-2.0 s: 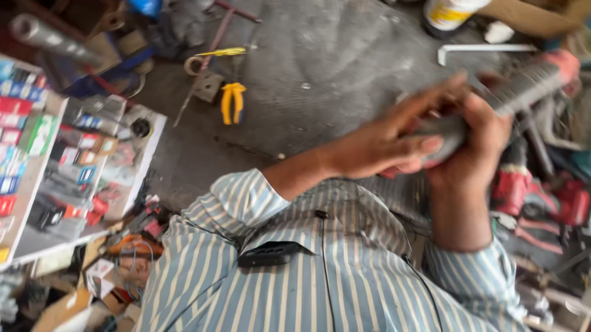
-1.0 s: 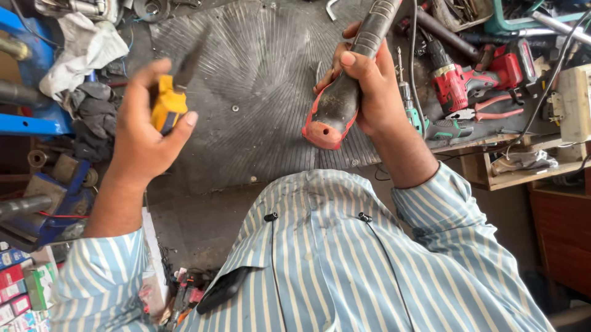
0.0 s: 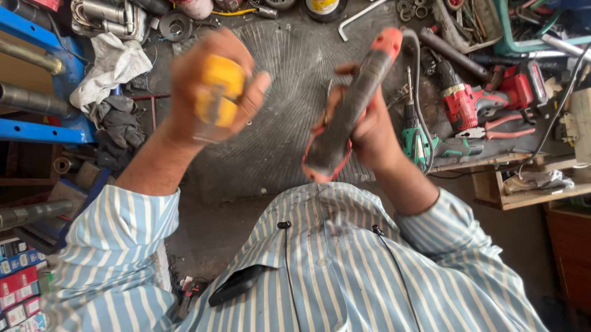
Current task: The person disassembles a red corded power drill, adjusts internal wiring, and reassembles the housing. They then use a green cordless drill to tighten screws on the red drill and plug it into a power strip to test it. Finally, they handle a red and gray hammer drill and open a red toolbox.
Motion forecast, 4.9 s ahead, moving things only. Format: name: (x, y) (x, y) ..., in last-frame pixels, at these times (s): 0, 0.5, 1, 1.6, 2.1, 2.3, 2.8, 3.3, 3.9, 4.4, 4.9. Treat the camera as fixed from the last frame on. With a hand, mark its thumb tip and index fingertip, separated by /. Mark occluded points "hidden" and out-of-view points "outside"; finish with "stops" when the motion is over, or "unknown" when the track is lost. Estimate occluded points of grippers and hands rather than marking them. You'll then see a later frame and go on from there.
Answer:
red corded drill: (344, 120) (331, 157) (348, 133) (364, 133) (349, 121) (337, 105) (323, 92) (383, 152) (318, 147) (322, 139) (321, 142)
yellow-handled needle-nose pliers: (218, 97) (187, 60) (252, 99) stops
left hand: (261, 73)/(242, 70) (254, 59)/(237, 57) (258, 106)/(244, 78) (350, 169)/(342, 119) (331, 150)/(325, 100) (321, 142)/(310, 77) (325, 126)/(302, 70) (368, 174)/(354, 130) (326, 165)/(332, 129) (368, 152)/(353, 124) (360, 150)/(352, 133)
right hand: (334, 119)/(340, 69) (309, 178)/(320, 114) (340, 138)/(347, 116) (377, 124)/(349, 101) (397, 154)/(364, 114) (373, 148)/(367, 125) (346, 147)/(357, 120) (390, 187)/(406, 133) (389, 87)/(393, 82) unknown

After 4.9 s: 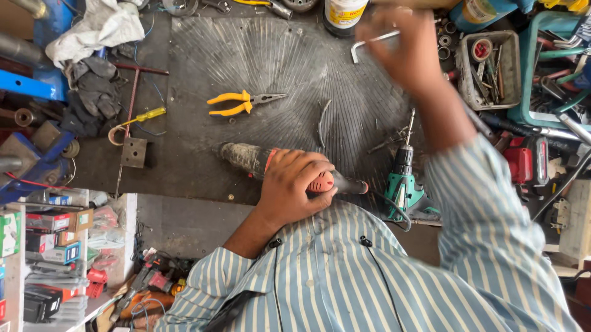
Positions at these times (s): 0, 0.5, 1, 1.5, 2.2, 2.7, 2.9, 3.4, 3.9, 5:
red corded drill: (294, 172) (291, 174) (288, 174) (288, 173) (298, 171) (295, 174) (294, 177) (281, 178) stops
green cordless drill: (403, 191) (403, 191) (403, 191) (403, 191) (403, 191) (406, 195) (403, 198) (507, 262) (459, 260) (475, 241)
small black screw: hidden (343, 188) (337, 187) (331, 185) (331, 185) (331, 185) (331, 185) hidden hidden hidden
left hand: (333, 191)/(329, 170) (336, 192)/(328, 172) (337, 196)/(327, 172) (337, 193)/(327, 169) (337, 187)/(333, 164) (337, 191)/(331, 168) (334, 197)/(329, 176) (350, 206)/(327, 183) (352, 206)/(340, 164) (345, 190)/(340, 154)
right hand: (364, 71)/(365, 62) (366, 194)/(356, 185) (361, 198)/(350, 186) (339, 193)/(344, 186) (408, 229)/(411, 194) (419, 220)/(417, 191) (426, 208)/(415, 185) (478, 215)/(513, 213) (447, 280)/(432, 251) (463, 267)/(461, 227)

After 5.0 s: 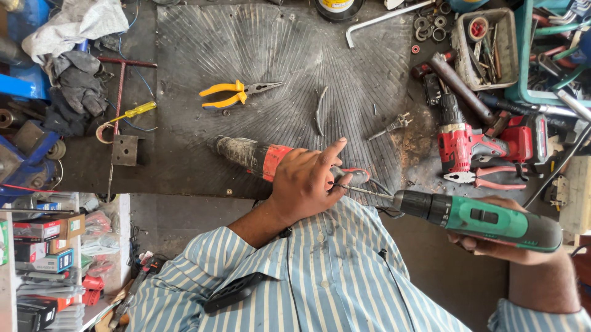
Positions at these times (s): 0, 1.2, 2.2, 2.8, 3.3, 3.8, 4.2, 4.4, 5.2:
red corded drill: (282, 164) (281, 161) (283, 158) (311, 135) stops
green cordless drill: (485, 219) (457, 225) (456, 204) (585, 153) (473, 217) (435, 261) (452, 229) (468, 215) (467, 206)
left hand: (349, 176)/(343, 138) (347, 173)/(324, 140) (349, 165)/(338, 130) (356, 120)/(359, 95) unknown
right hand: (469, 248)/(466, 208) (454, 244)/(435, 208) (446, 228)/(431, 191) (553, 184)/(546, 157) (455, 231)/(440, 210) (412, 271)/(404, 244) (436, 245)/(419, 226) (455, 229)/(430, 215) (456, 217)/(440, 204)

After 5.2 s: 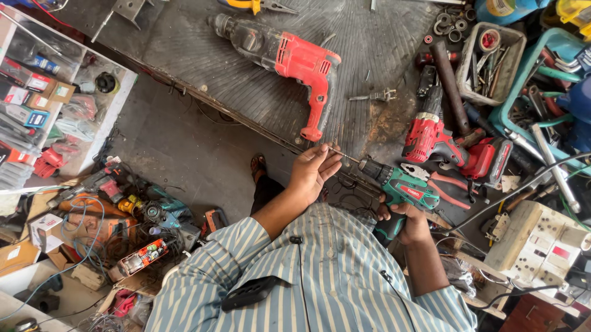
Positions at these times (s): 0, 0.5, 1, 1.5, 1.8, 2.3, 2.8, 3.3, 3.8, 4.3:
red corded drill: (297, 61) (297, 61) (297, 61) (297, 61) (297, 61) (297, 61) (286, 66) (300, 62) (327, 72) (327, 72)
green cordless drill: (406, 190) (401, 182) (397, 177) (395, 175) (395, 176) (397, 175) (431, 196) (426, 199) (413, 200) (417, 206)
left hand: (324, 148)/(330, 147) (321, 146)/(327, 143) (298, 154)/(300, 124) (296, 154)/(302, 124) (295, 154)/(301, 124) (310, 152)/(301, 123) (316, 111)/(312, 84) (379, 89)/(372, 70) unknown
right hand: (397, 209)/(388, 194) (389, 198)/(378, 189) (385, 193)/(375, 189) (382, 193)/(374, 189) (382, 193)/(372, 189) (386, 192)/(368, 182) (415, 214)/(401, 199) (408, 214)/(403, 193) (395, 214)/(388, 197) (395, 218)/(389, 200)

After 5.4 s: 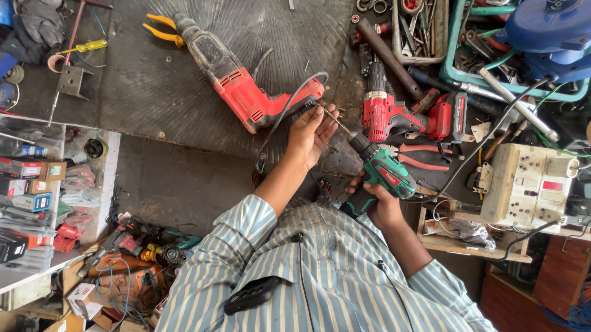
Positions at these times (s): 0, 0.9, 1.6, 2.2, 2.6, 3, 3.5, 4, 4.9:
red corded drill: (248, 100) (248, 100) (248, 100) (248, 100) (231, 97) (202, 102) (232, 82) (249, 94) (249, 94)
green cordless drill: (386, 172) (368, 169) (365, 168) (386, 166) (309, 44) (307, 51) stops
gray power cord: (275, 124) (275, 124) (275, 124) (258, 129) (236, 145) (236, 145) (236, 145) (245, 185) (274, 242)
left hand: (321, 105)/(326, 101) (312, 121)/(303, 88) (305, 121)/(299, 85) (257, 140)/(260, 130) (242, 127)/(258, 77) (224, 133)/(227, 97) (243, 115)/(240, 79) (243, 194)/(249, 165) (236, 201)/(232, 198)
right hand: (367, 186)/(363, 172) (346, 174)/(344, 165) (338, 173)/(339, 168) (355, 183)/(369, 151) (325, 50)/(308, 19) (265, 121)/(290, 95) (251, 178)/(239, 163) (271, 174)/(263, 183) (402, 266)/(398, 275)

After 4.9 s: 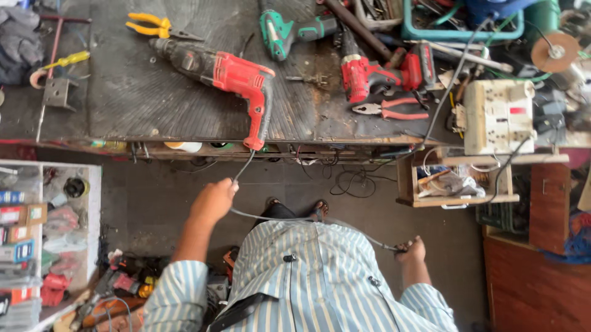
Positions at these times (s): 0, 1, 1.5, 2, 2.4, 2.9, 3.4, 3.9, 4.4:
gray power cord: (282, 219) (470, 161) (516, 156) (508, 159) (504, 157) (470, 166) (441, 172) (436, 162) (431, 166)
left hand: (238, 188)/(233, 188) (444, 192)/(452, 184) (490, 156)/(491, 146) (484, 151)/(483, 148) (472, 142)/(471, 140) (454, 145)/(454, 133) (404, 161)/(405, 154) (397, 166)/(398, 162) (397, 167)/(399, 163)
right hand: (407, 226)/(405, 233) (472, 169)/(467, 161) (495, 166)/(493, 162) (480, 168)/(475, 161) (484, 168)/(481, 161) (514, 144)/(518, 144) (506, 133)/(508, 134) (507, 146)/(507, 147) (504, 138)/(505, 140)

